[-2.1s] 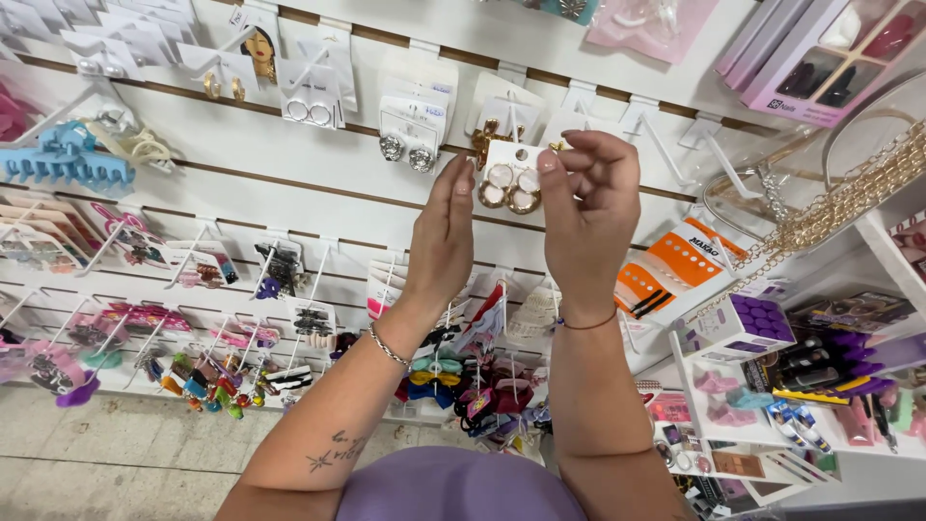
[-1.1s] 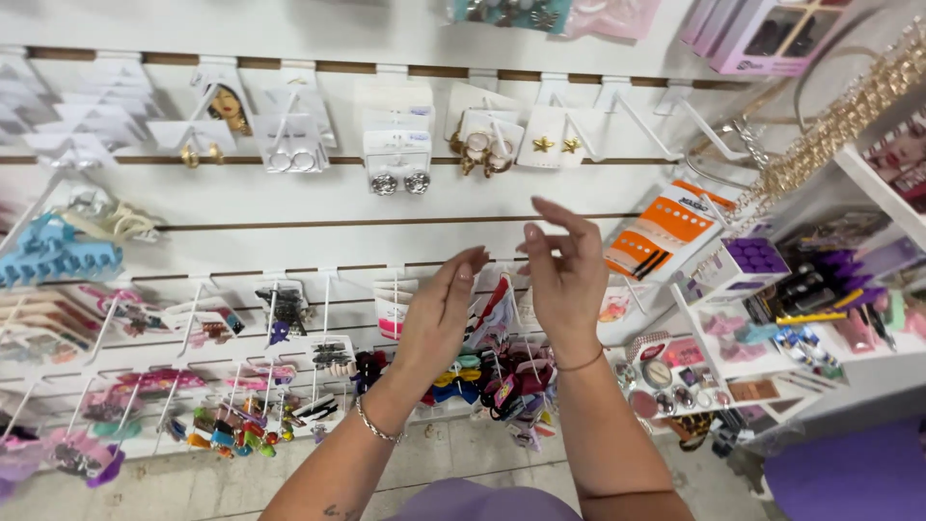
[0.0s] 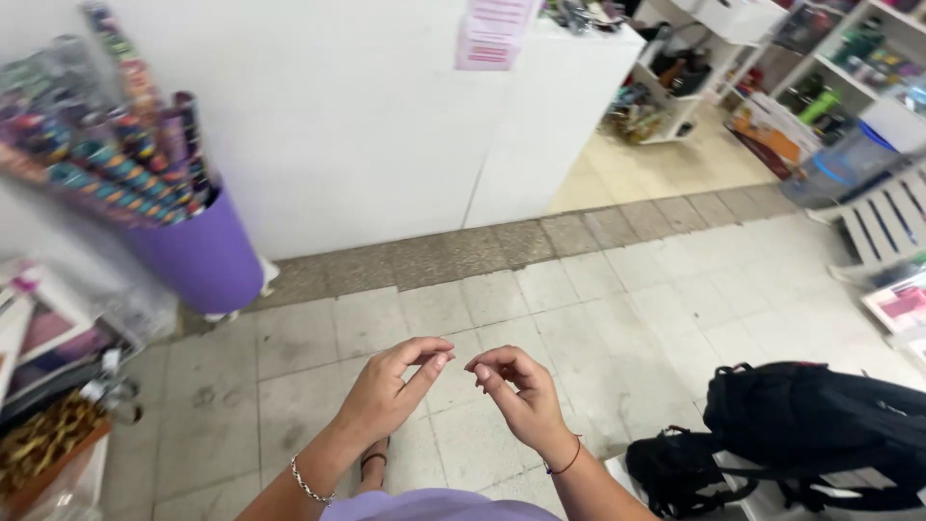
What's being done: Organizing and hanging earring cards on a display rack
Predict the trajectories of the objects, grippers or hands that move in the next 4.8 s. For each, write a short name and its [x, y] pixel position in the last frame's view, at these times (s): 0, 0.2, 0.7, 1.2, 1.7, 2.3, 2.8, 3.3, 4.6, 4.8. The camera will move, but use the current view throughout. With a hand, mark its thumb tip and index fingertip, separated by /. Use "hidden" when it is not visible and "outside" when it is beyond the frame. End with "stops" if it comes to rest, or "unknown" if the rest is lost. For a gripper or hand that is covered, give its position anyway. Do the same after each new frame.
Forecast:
left hand: [442, 362]/[451, 350] [493, 268]/[500, 265] [644, 167]/[648, 175] [683, 77]/[683, 84] [706, 14]/[705, 21] outside outside outside outside outside
right hand: [481, 370]/[478, 368] [528, 285]/[526, 283] [654, 179]/[651, 178] [701, 82]/[698, 82] [717, 28]/[713, 29] outside outside outside outside outside

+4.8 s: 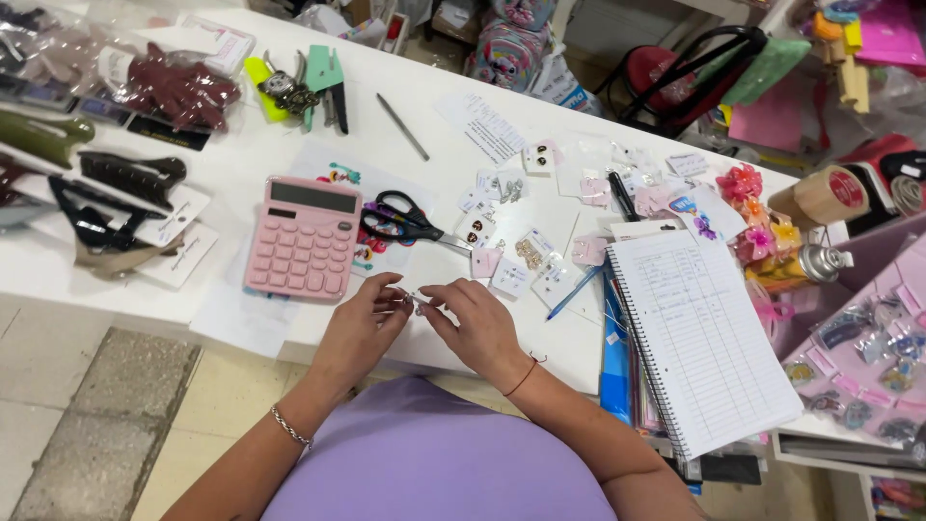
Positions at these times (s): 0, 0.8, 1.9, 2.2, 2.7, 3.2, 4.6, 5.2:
white card with silver teardrop earrings: [417, 300] outside outside outside outside outside outside outside
left hand: [407, 311]/[397, 278] outside outside outside outside outside outside outside
right hand: [427, 306]/[422, 288] outside outside outside outside outside outside outside

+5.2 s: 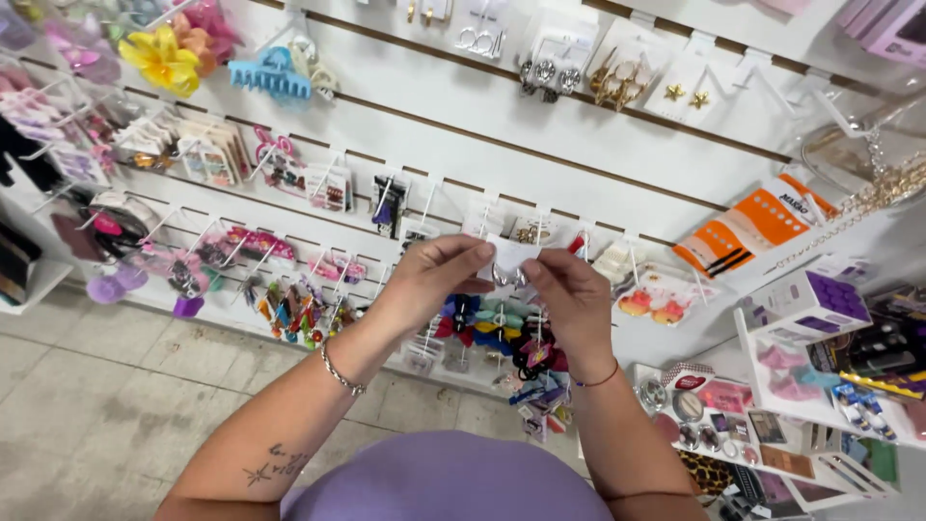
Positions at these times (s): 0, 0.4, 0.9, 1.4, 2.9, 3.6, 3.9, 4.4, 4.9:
white card with silver teardrop earrings: [511, 265] [561, 110] [573, 86] [564, 163] [575, 101] [575, 94] [570, 89] [577, 106] [574, 102]
left hand: [490, 249]/[499, 253] [541, 94]/[544, 96] [550, 57]/[556, 68] [528, 128]/[538, 117] [556, 74]/[556, 43] [560, 63]/[566, 44] [537, 51]/[544, 29] [535, 56]/[551, 37] [547, 64]/[562, 48]
right hand: [529, 265]/[535, 258] [578, 114]/[601, 102] [595, 94]/[612, 79] [565, 189]/[581, 174] [602, 107]/[624, 92] [602, 97]/[624, 80] [615, 98]/[631, 88] [612, 94]/[612, 77] [605, 87]/[601, 73]

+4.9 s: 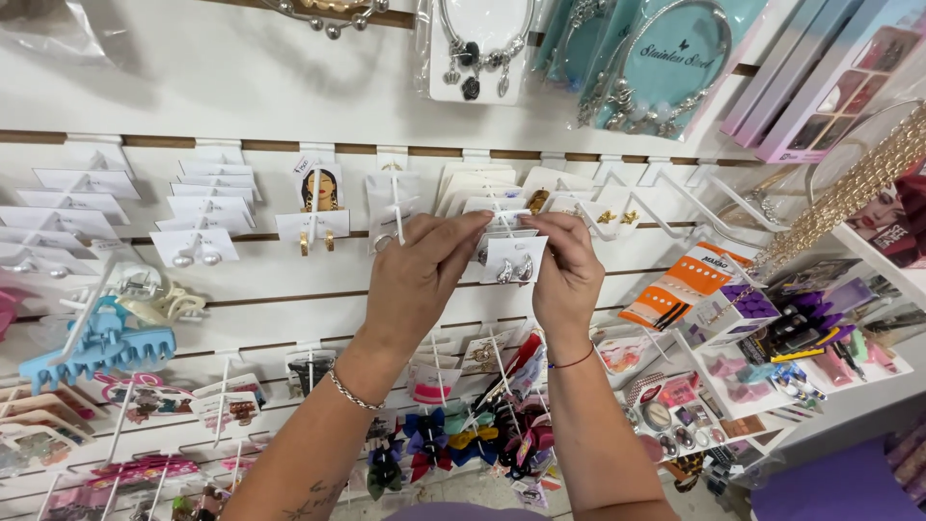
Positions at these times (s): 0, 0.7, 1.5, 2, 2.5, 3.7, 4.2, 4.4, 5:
left hand: [477, 236]/[489, 220] [447, 246]/[455, 223] [422, 293]/[432, 273] [469, 276]/[469, 267] [454, 304]/[459, 287] [454, 255]/[448, 204] [445, 272]/[442, 219] [440, 279]/[432, 226] [431, 266]/[437, 222]
right hand: [537, 231]/[530, 222] [546, 261]/[545, 247] [591, 287]/[577, 277] [506, 280]/[517, 264] [567, 281]/[571, 266] [565, 240]/[548, 207] [574, 252]/[564, 225] [571, 248]/[561, 223] [562, 236]/[553, 210]

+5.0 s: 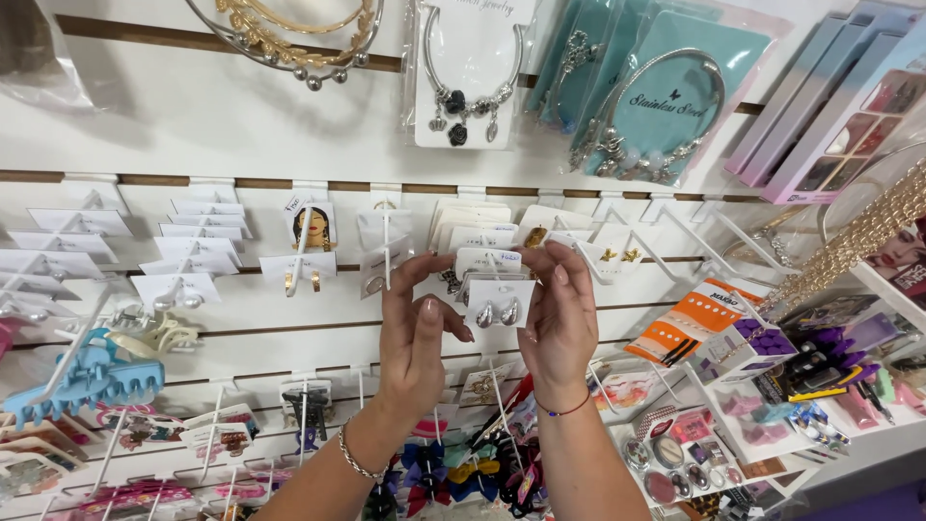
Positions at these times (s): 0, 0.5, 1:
left hand: [423, 306]/[431, 260] [425, 292]/[438, 250] [426, 284]/[438, 248]
right hand: [563, 273]/[554, 246] [544, 275]/[538, 246] [539, 274]/[535, 244]

